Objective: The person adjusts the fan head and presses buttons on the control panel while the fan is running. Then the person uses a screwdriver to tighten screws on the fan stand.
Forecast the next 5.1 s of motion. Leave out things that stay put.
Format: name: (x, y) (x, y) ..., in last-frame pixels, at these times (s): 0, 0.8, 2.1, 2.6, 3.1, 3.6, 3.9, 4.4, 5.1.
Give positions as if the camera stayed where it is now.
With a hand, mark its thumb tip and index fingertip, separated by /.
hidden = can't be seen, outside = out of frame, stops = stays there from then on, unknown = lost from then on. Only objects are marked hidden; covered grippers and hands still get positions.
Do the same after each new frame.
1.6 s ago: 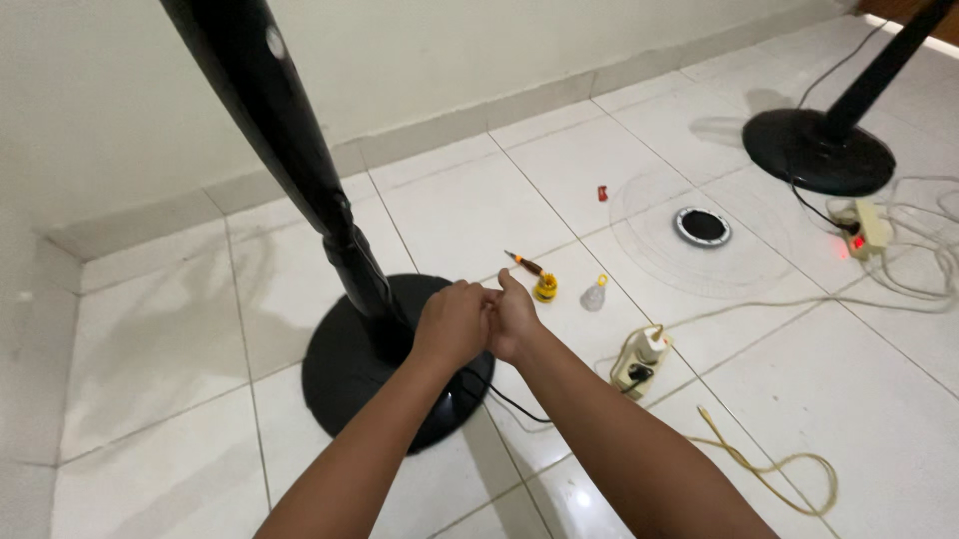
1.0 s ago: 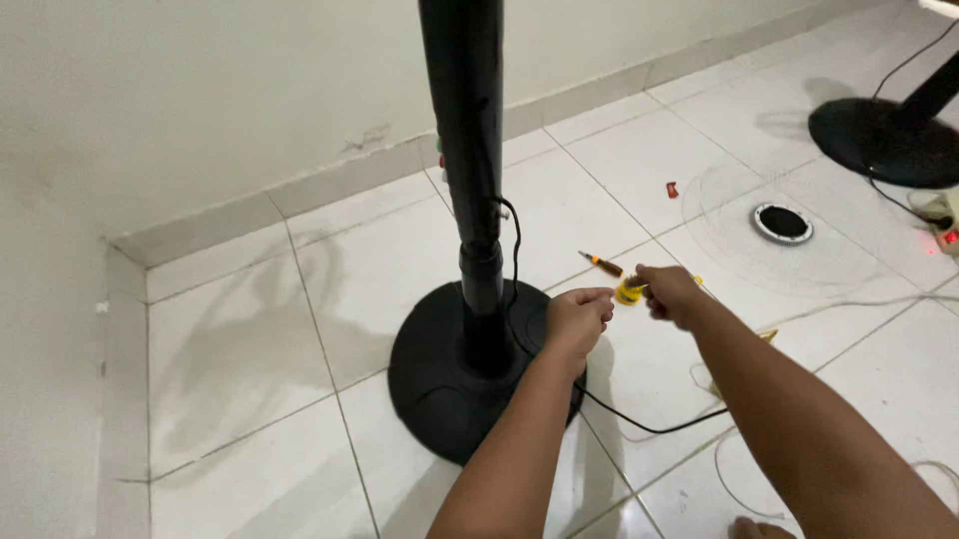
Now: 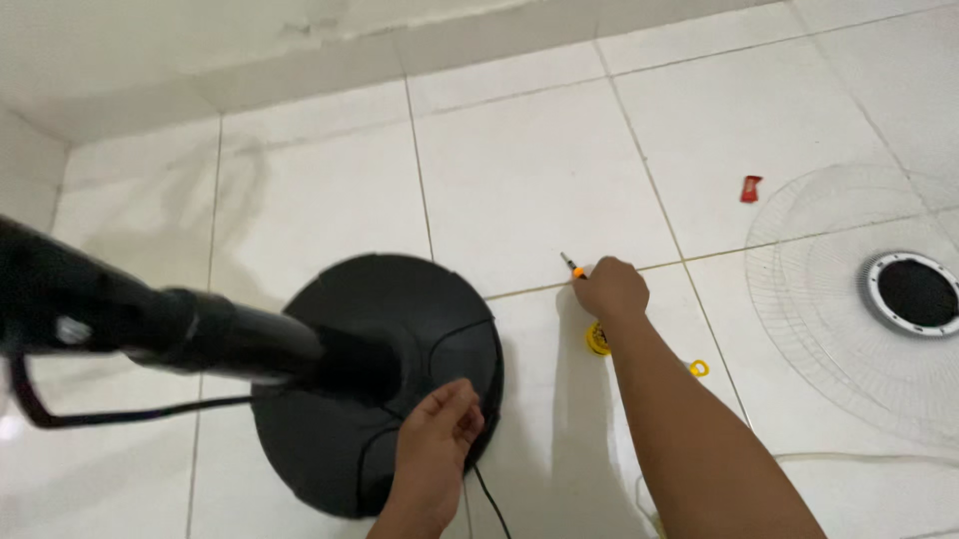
orange and black screwdriver: (580, 274) (539, 383) outside outside outside (241, 460) (190, 355) (183, 326) outside
small silver screw: hidden hidden (202, 493) (125, 524) (221, 459) (142, 422) (105, 268) (122, 262) outside
left hand: (466, 387)/(474, 389) (433, 442)/(437, 439) (174, 506)/(190, 485) (100, 535)/(124, 516) (195, 464)/(219, 450) (103, 428)/(152, 400) (41, 316)/(98, 299) (136, 287)/(88, 196) (124, 267)/(102, 193)
right hand: (578, 281)/(601, 288) (542, 398)/(555, 400) outside/(231, 499) outside/(169, 517) (287, 521)/(255, 467) (287, 449)/(296, 411) (265, 342)/(272, 300) (242, 319)/(254, 286) (112, 364)/(97, 338)

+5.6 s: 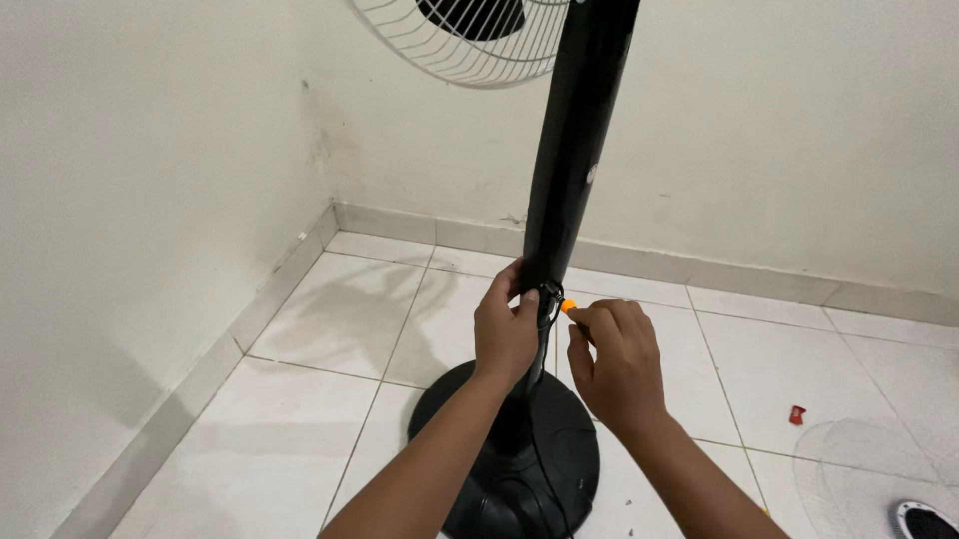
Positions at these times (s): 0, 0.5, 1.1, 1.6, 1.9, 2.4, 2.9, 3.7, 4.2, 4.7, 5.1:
right hand: (574, 328)/(575, 317) (576, 329)/(577, 321) (575, 330)/(578, 320) (583, 322)/(588, 311) (580, 327)/(579, 320) (579, 327)/(584, 313) (580, 316)/(596, 302) (581, 312)/(600, 313) (571, 312)/(599, 303) (571, 310)/(587, 302) (584, 303)/(601, 319)

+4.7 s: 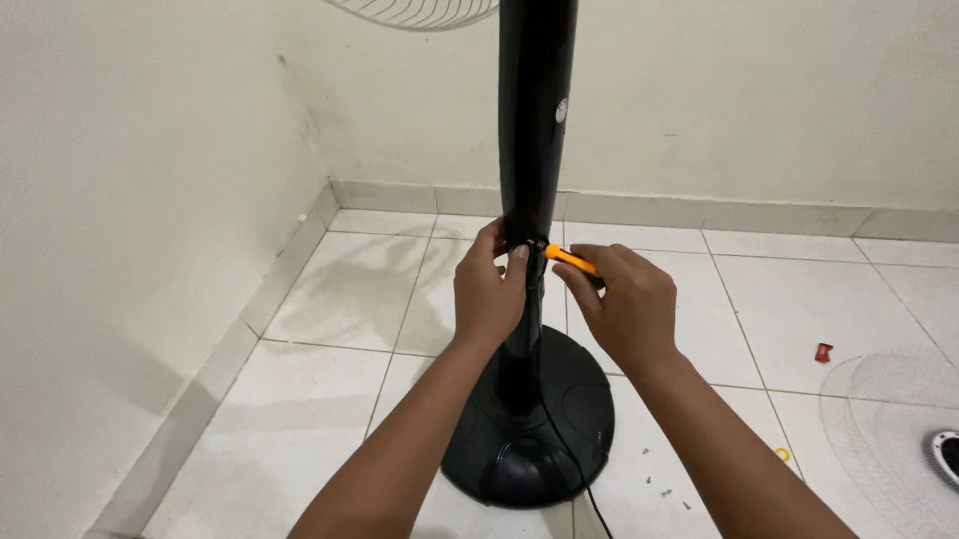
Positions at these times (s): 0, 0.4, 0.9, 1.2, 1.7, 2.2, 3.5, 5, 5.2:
orange and black screwdriver: (565, 256) (559, 254) (562, 262) (561, 262) (563, 256) (556, 248) (546, 247) (549, 253) (556, 250)
right hand: (555, 264)/(573, 255) (571, 257)/(590, 272) (562, 267)/(583, 266) (558, 269)/(583, 274) (564, 263)/(588, 259) (563, 250)/(585, 265) (547, 243)/(559, 256) (548, 253)/(551, 250) (544, 250)/(551, 248)

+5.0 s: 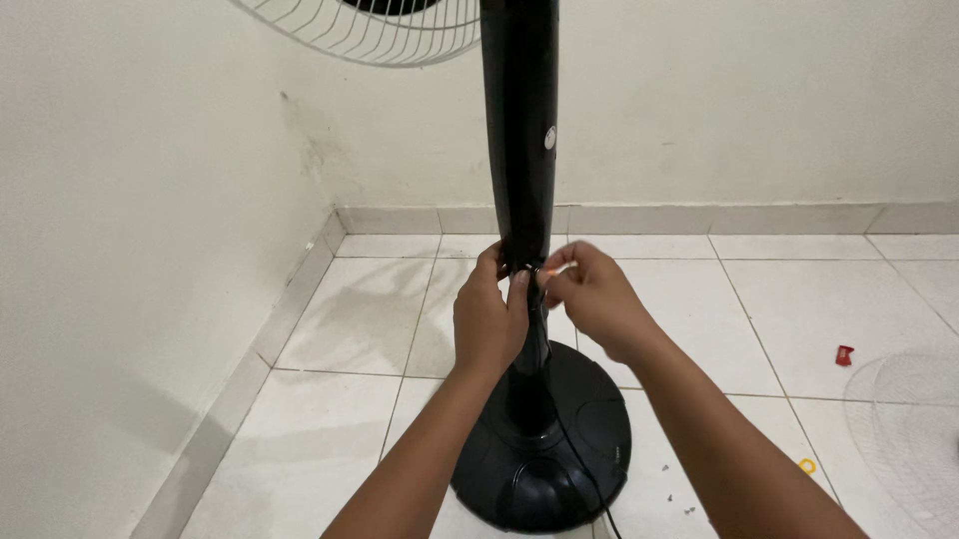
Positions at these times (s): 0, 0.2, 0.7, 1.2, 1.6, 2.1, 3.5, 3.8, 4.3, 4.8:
orange and black screwdriver: (548, 275) (554, 273) (556, 270) (560, 264) (557, 270) hidden (666, 351) (671, 446) (645, 468) (652, 469)
left hand: (524, 270)/(507, 242) (524, 275)/(510, 244) (523, 278)/(507, 245) (524, 275)/(509, 246) (527, 276)/(512, 249) (524, 265)/(512, 239) (568, 283)/(526, 266) (560, 275)/(537, 290) (545, 278)/(530, 292) (536, 286)/(524, 290)
right hand: (548, 275)/(550, 272) (542, 273)/(550, 271) (544, 272)/(552, 271) (549, 271)/(555, 278) (546, 275)/(552, 271) (543, 254)/(552, 255) (657, 342)/(652, 355) (657, 448)/(669, 448) (654, 471)/(649, 469) (664, 474)/(665, 472)

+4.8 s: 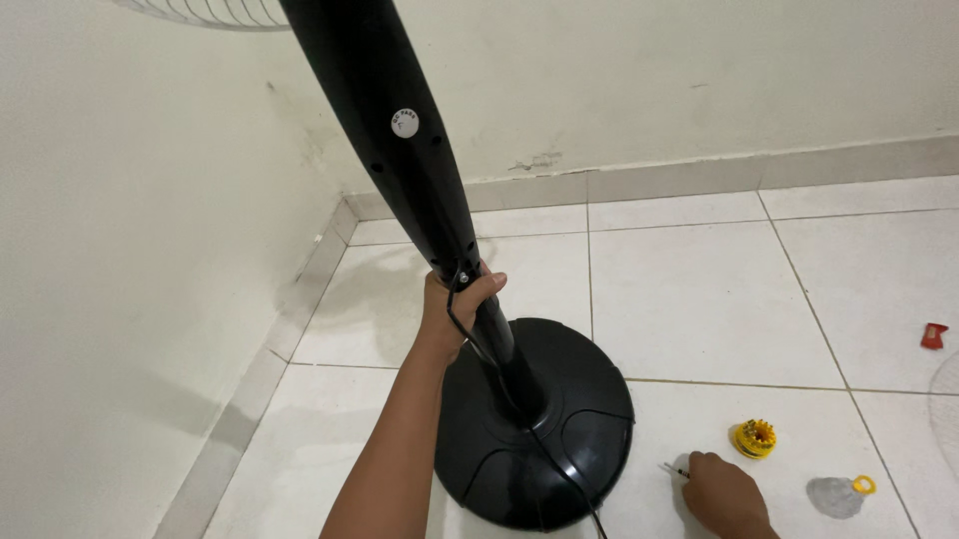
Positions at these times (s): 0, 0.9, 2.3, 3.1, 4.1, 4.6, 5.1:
orange and black screwdriver: (683, 473) (529, 355) (539, 348) (538, 296) (515, 273) (508, 273) (507, 269)
small silver screw: hidden (478, 358) (492, 337) (488, 265) (473, 252) stops
left hand: (503, 278)/(493, 283) (467, 369)/(473, 355) (482, 337)/(486, 334) (428, 272)/(425, 259) (449, 258)/(430, 216) stops
right hand: (697, 480)/(699, 478) (499, 344)/(505, 358) (527, 358)/(508, 331) (546, 304)/(539, 281) (517, 280)/(510, 258) stops

